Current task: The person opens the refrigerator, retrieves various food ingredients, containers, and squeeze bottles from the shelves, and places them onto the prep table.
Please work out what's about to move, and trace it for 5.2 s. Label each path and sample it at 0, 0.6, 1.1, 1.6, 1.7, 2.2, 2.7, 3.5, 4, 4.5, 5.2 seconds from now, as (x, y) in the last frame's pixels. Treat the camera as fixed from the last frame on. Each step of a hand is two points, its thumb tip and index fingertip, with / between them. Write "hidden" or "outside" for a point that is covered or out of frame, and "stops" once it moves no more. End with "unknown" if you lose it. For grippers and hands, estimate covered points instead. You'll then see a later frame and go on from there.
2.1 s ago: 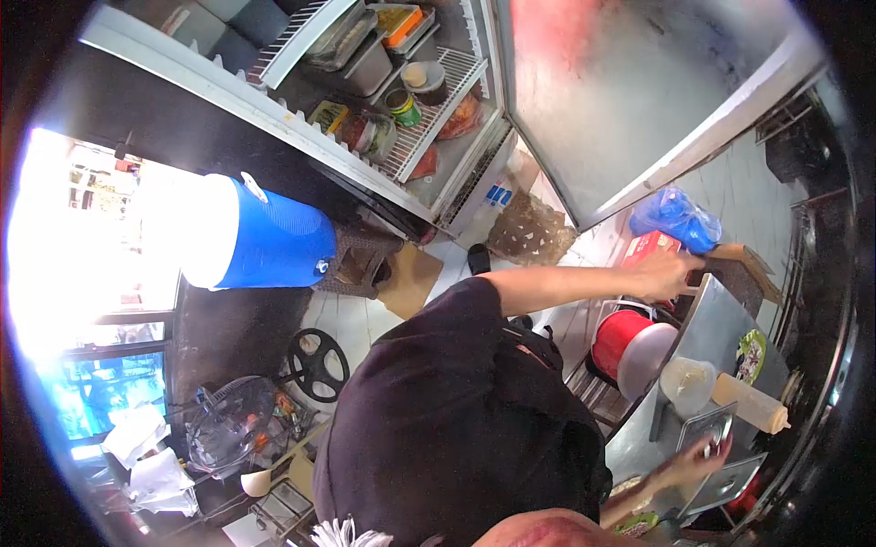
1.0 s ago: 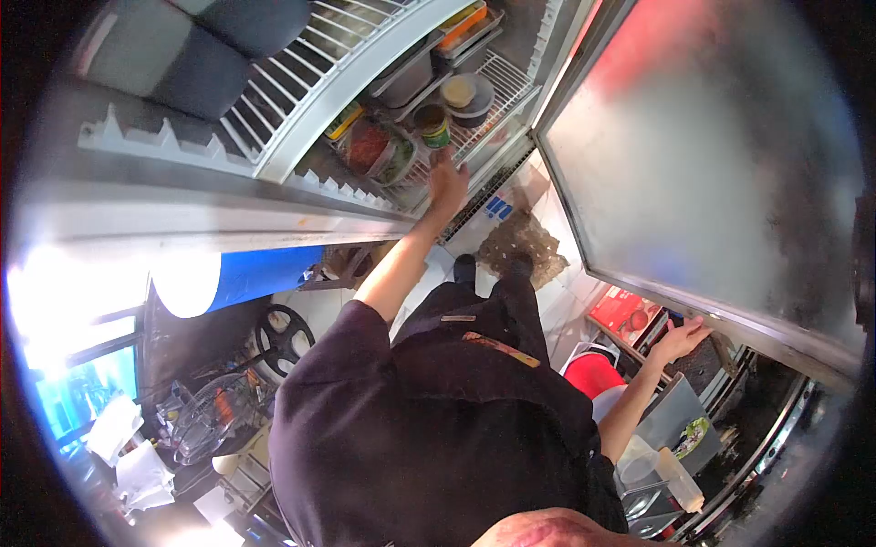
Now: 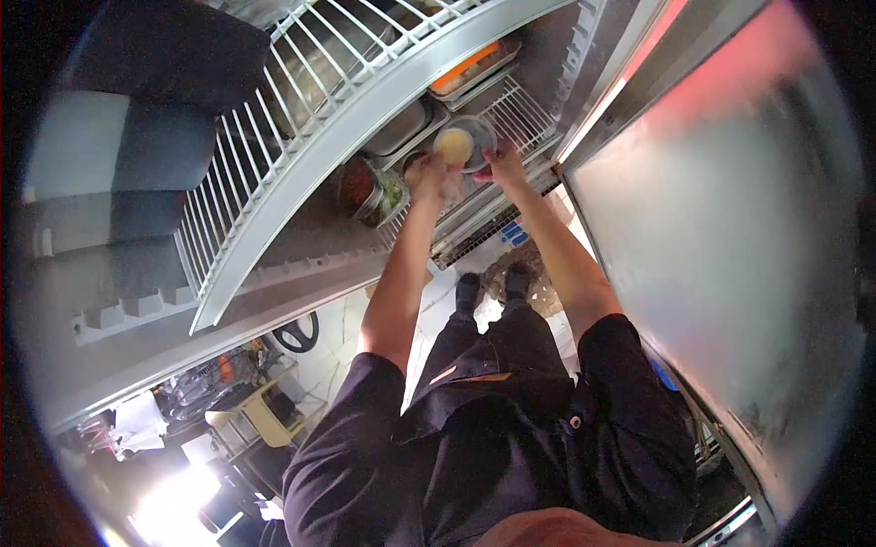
small cup of pale yellow sauce: (453, 145) (437, 177) (437, 175) (440, 207) (438, 214) (430, 226) (484, 140) (520, 96) stops
round lidded tub of dark sauce: (472, 142) (490, 136) (509, 126) (515, 113) (516, 111) (516, 118) (518, 103) stops
small crumpled clear plastic bag: (449, 189) (432, 226) (432, 225) (439, 252) (439, 257) (433, 267) (485, 179) hidden hidden hidden (374, 452)
left hand: (440, 154)/(438, 155) (422, 185)/(419, 182) (423, 182)/(422, 182) (428, 213)/(427, 210) (426, 220)/(425, 216) (420, 231)/(420, 227) (475, 145)/(467, 145) (464, 206)/(443, 194) (486, 210)/(474, 193) (391, 347)/(398, 348) (366, 457)/(364, 454)
right hand: (483, 146)/(489, 138) (514, 136)/(518, 124) (533, 128)/(537, 115) (547, 110)/(541, 104) (550, 108)/(542, 105) (542, 115)/(539, 108) (545, 117)/(549, 107) (592, 336)/(591, 328) (574, 319)/(574, 309) (502, 285)/(501, 277) (380, 364)/(379, 356)

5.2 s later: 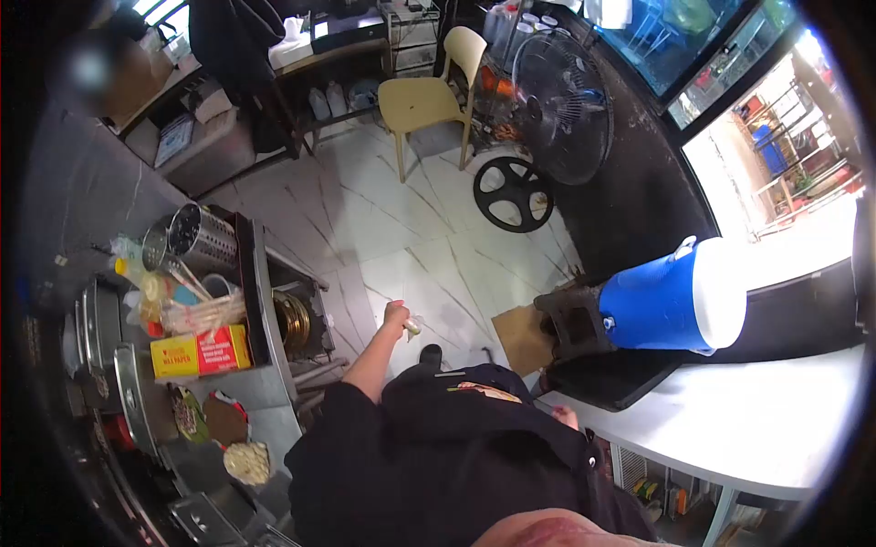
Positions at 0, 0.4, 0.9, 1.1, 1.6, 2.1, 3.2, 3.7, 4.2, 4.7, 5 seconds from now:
small crumpled clear plastic bag: (412, 327) (439, 233) (401, 133) (400, 109) (409, 79) (421, 72) (443, 208) (419, 374) (297, 476) (297, 484) (297, 489)
left hand: (407, 313)/(404, 301) (436, 224)/(434, 207) (400, 115)/(395, 111) (398, 93)/(394, 91) (409, 64)/(412, 64) (429, 57)/(433, 60) (448, 204)/(461, 223) (423, 384)/(433, 408) (497, 463)/(493, 471) (517, 526)/(516, 518) (534, 533)/(535, 541)
right hand: (552, 410)/(552, 404) (536, 299)/(535, 296) (529, 195)/(530, 196) (509, 176)/(511, 177) (478, 181)/(476, 186) (450, 215)/(448, 221) (394, 260)/(401, 271) (417, 365)/(425, 391) (305, 490)/(281, 501) outside outside

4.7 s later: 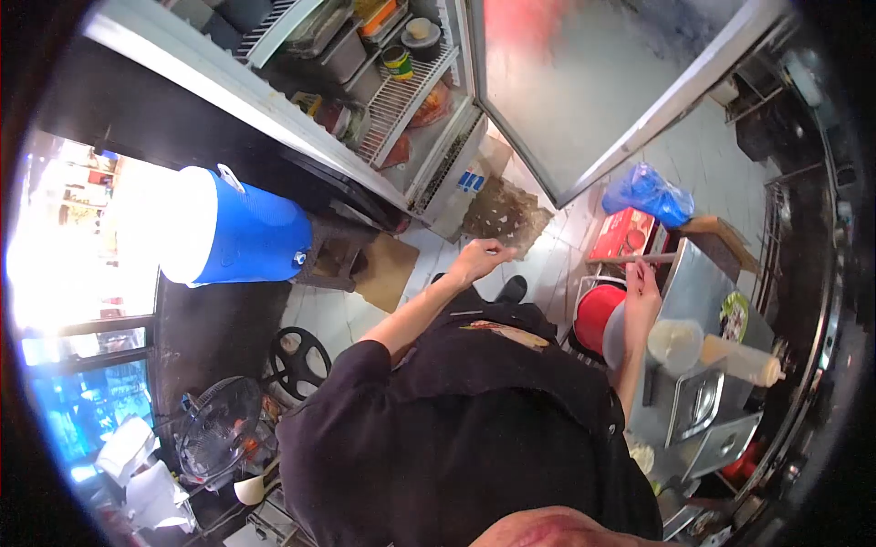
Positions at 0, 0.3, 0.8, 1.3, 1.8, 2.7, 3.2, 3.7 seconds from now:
square steel food pan with lid: (697, 405) (697, 405) (697, 405) (697, 405) (697, 405) (693, 402) (682, 399) (682, 314)
fogged glass refrigerator door: (602, 75) (602, 75) outside (605, 7) (627, 28) stops
left hand: (511, 255)/(506, 254) (509, 217)/(521, 199) (574, 156)/(590, 116) (594, 150)/(621, 114) (675, 321)/(682, 300) (690, 361)/(675, 364) (688, 373)/(685, 364) (673, 280)/(673, 271)
right hand: (632, 270)/(643, 260) (623, 209)/(636, 190) (615, 199)/(634, 184) (655, 331)/(666, 330) (697, 435)/(698, 446) (689, 432)/(685, 428) (675, 432)/(675, 427) (701, 352)/(705, 341)

